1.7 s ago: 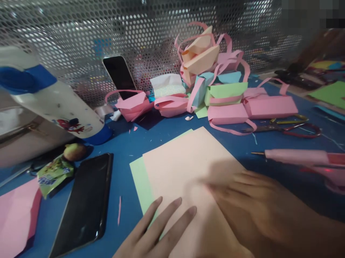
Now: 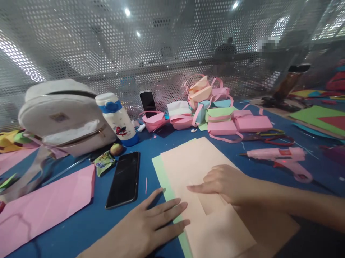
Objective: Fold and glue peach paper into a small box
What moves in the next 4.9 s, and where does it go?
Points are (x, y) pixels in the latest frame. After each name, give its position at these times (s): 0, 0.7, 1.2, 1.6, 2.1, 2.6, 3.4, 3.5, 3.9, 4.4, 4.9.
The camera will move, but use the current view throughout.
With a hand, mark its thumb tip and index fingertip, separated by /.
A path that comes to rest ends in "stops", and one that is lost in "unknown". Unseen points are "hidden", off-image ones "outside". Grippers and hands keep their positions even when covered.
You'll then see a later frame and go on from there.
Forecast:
folded peach paper box: (215, 224) (218, 227) (225, 232) (224, 225) (219, 209) (213, 202) (212, 204) (214, 203) (214, 199) (218, 209) (230, 229)
left hand: outside/(191, 223) (194, 224)/(203, 218) (201, 231)/(204, 224) (205, 201)/(205, 203) (200, 212)/(208, 204) (200, 218)/(212, 203) (197, 214)/(209, 204) (197, 215)/(209, 206) (197, 211)/(206, 200) (200, 227)/(208, 205) (187, 206)/(178, 196)
right hand: (218, 188)/(187, 190) (215, 189)/(205, 180) (210, 191)/(204, 183) (212, 186)/(213, 186) (208, 186)/(206, 180) (205, 182)/(206, 185) (212, 186)/(203, 187) (211, 185)/(203, 187) (206, 184)/(198, 183) (222, 191)/(217, 191) (220, 199)/(217, 198)

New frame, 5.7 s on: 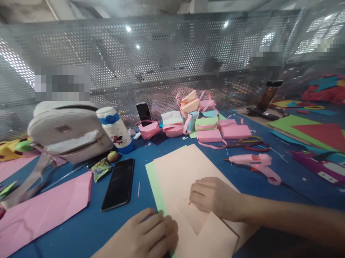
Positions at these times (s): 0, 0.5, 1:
folded peach paper box: (208, 229) (204, 218) (201, 224)
left hand: (169, 239)/(178, 235) (163, 200)/(172, 205) (165, 216)/(183, 207)
right hand: (191, 197)/(197, 202) (208, 184)/(204, 188) (205, 196)/(199, 197)

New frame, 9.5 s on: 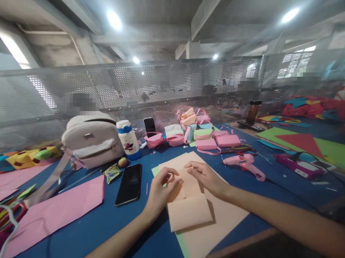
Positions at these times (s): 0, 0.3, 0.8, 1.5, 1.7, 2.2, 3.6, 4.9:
left hand: (179, 178)/(177, 177) (182, 181)/(180, 181) (179, 178)/(180, 177) (181, 178)/(183, 181) (179, 178)/(182, 178) (178, 176)/(179, 176) (176, 177)/(179, 170) (176, 177)/(179, 172)
right hand: (186, 169)/(184, 175) (183, 176)/(182, 176) (186, 172)/(186, 176) (185, 175)/(185, 176) (183, 178)/(182, 175) (184, 174)/(184, 172) (183, 174)/(184, 176) (183, 178)/(184, 178)

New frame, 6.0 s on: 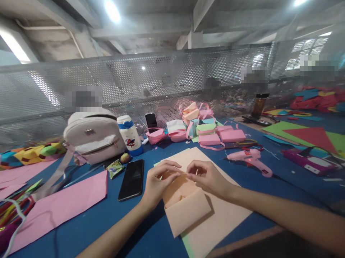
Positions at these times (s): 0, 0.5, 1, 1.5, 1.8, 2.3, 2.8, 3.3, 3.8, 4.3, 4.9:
folded peach paper box: (186, 204) (186, 205) (187, 208) (186, 209) (187, 210) (186, 209) (184, 206) (185, 203) (186, 201) (188, 201) (196, 205)
left hand: (182, 172)/(182, 173) (182, 172)/(181, 176) (185, 177)/(186, 181) (185, 177)/(186, 182) (185, 177)/(186, 180) (181, 173)/(181, 175) (177, 170)/(177, 173) (181, 171)/(176, 164) (182, 168)/(180, 160) (183, 169)/(183, 157) (187, 168)/(185, 153)
right hand: (184, 175)/(188, 177) (184, 176)/(187, 176) (182, 172)/(184, 175) (184, 174)/(183, 179) (183, 173)/(182, 177) (181, 171)/(180, 175) (182, 175)/(182, 177) (184, 172)/(183, 175) (183, 171)/(185, 176) (186, 171)/(187, 174) (189, 172)/(192, 175)

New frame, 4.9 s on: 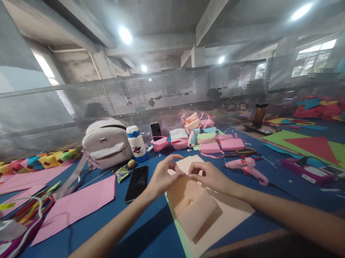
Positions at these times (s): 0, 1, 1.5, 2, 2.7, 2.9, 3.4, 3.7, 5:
folded peach paper box: (192, 206) (191, 188) (187, 193) (190, 196) (192, 194) (192, 198) (191, 197) (191, 197) (181, 184)
left hand: (185, 172)/(184, 159) (177, 173)/(178, 176) (176, 175)/(176, 184) (180, 178)/(183, 184) (182, 180)/(186, 186) (183, 182)/(188, 184) (181, 181)/(186, 180) (180, 181)/(186, 178) (169, 171)/(175, 172)
right hand: (188, 176)/(190, 179) (185, 162)/(185, 163) (176, 171)/(179, 173) (176, 177)/(176, 180) (182, 170)/(176, 175) (177, 177)/(171, 173) (179, 177)/(177, 178) (180, 173)/(178, 178) (182, 160)/(183, 163)

